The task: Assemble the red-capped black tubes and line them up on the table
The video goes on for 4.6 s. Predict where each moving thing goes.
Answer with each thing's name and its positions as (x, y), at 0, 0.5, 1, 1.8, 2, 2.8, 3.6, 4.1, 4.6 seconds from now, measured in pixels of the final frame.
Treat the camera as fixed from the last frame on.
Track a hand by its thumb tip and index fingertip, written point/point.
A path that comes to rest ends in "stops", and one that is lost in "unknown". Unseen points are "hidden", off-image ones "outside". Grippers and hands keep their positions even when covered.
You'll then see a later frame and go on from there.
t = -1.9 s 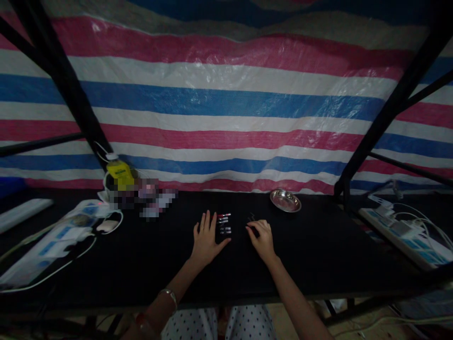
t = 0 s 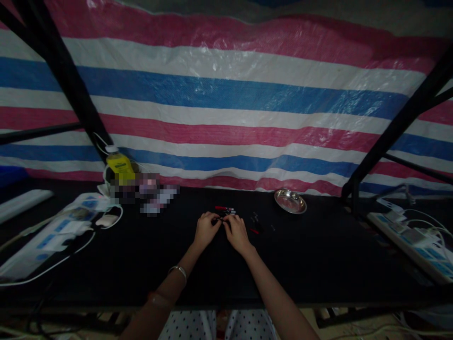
left hand: (219, 220)/(220, 218) (215, 218)/(216, 219) (207, 217)/(208, 218) (213, 231)/(210, 224) (214, 230)/(212, 224) (215, 224)/(217, 220) (217, 221)/(216, 218) (221, 229)/(221, 225) (220, 227)/(220, 223)
right hand: (226, 223)/(222, 221) (225, 224)/(221, 222) (226, 225)/(222, 223) (226, 227)/(222, 225) (225, 227)/(221, 225) (226, 226)/(223, 224) (233, 218)/(232, 217) (239, 213)/(240, 213) (243, 212)/(244, 210)

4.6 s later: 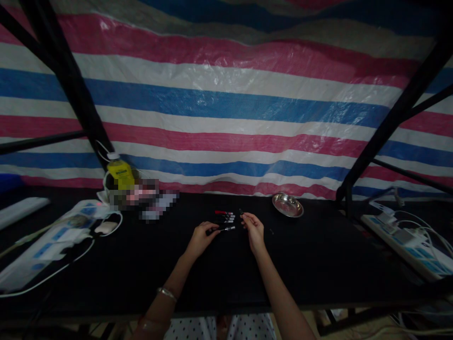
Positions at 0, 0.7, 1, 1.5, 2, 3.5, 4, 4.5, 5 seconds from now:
black pen tube: (223, 230) (222, 219) (224, 218) (226, 220) (226, 224) (224, 228) stops
left hand: (220, 231)/(221, 228) (217, 224)/(217, 219) (217, 224)/(217, 219) (219, 227)/(219, 222) (221, 231)/(222, 225) (211, 227)/(211, 229) stops
right hand: (243, 216)/(244, 214) (242, 217)/(243, 214) (239, 218)/(239, 216) (239, 218)/(238, 216) (233, 224)/(231, 218) (232, 231)/(229, 228) (239, 223)/(239, 218) (262, 233)/(264, 228) (263, 235)/(263, 232)

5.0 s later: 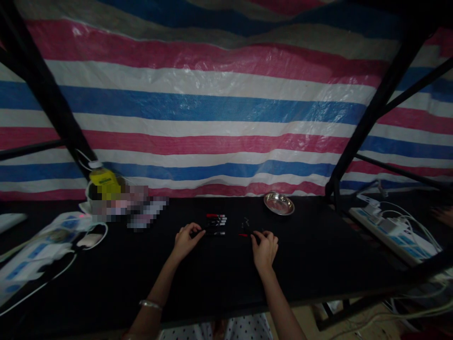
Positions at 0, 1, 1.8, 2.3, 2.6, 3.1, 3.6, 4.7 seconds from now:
right hand: (255, 236)/(255, 232) (252, 233)/(254, 237) (244, 237)/(241, 235) (244, 238)/(240, 236) (245, 237)/(242, 235) (242, 239)/(239, 233) (234, 224)/(229, 221) (227, 220)/(225, 210)

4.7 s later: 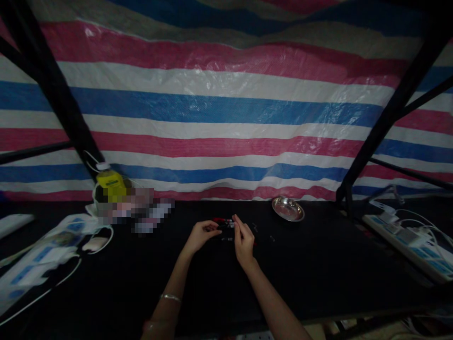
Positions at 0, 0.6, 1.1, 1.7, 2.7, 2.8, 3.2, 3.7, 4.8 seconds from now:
black pen tube: (226, 226) (226, 226) (230, 227) (227, 226) (221, 232) stops
left hand: (223, 231)/(220, 229) (217, 222)/(219, 223) (223, 233)/(225, 228) (218, 225)/(218, 223) (212, 229)/(212, 227) (212, 230)/(212, 228) (210, 229)/(211, 228) (207, 225)/(208, 225) (205, 225)/(206, 224)
right hand: (236, 226)/(233, 215) (240, 226)/(236, 222) (244, 228)/(244, 221) (240, 224)/(240, 219) (231, 233)/(231, 231) (232, 233)/(231, 232) (232, 233)/(232, 231) (239, 229)/(237, 227) (263, 246)/(260, 236)

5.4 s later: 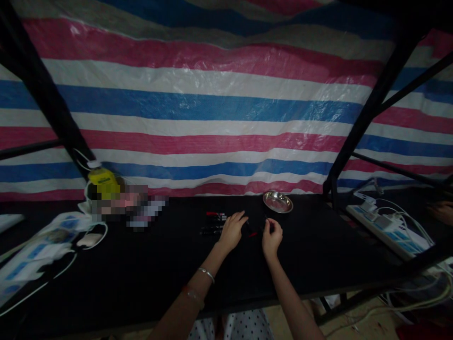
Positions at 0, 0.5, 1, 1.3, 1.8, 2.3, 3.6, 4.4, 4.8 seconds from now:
left hand: (237, 227)/(250, 218) (250, 226)/(253, 218) (244, 225)/(246, 220) (245, 224)/(248, 221) (242, 224)/(246, 224) (240, 218)/(243, 216) (237, 217)/(239, 216) (197, 213)/(198, 214) (205, 216)/(203, 219)
right hand: (267, 221)/(265, 220) (259, 218)/(256, 219) (247, 208)/(247, 210) (248, 208)/(248, 210) (250, 209)/(251, 209) (249, 208)/(249, 207) (241, 214)/(239, 210) (244, 209)/(244, 206) (233, 215)/(234, 212)

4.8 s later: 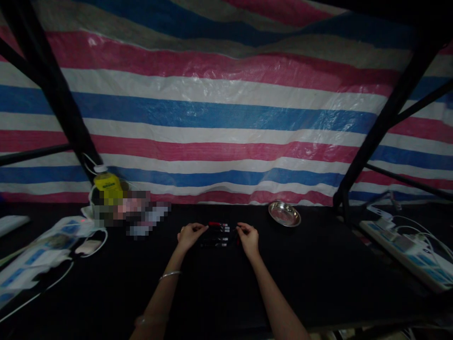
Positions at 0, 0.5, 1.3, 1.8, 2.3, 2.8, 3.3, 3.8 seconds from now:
left hand: (208, 226)/(206, 228) (209, 231)/(209, 230) (212, 234)/(213, 231) (206, 231)/(206, 229) (206, 224)/(208, 221) (221, 231)/(223, 226) stops
right hand: (238, 226)/(238, 223) (232, 227)/(231, 224) (226, 231)/(223, 228) (227, 231)/(224, 228) (229, 229)/(227, 225) (231, 227)/(229, 221) stops

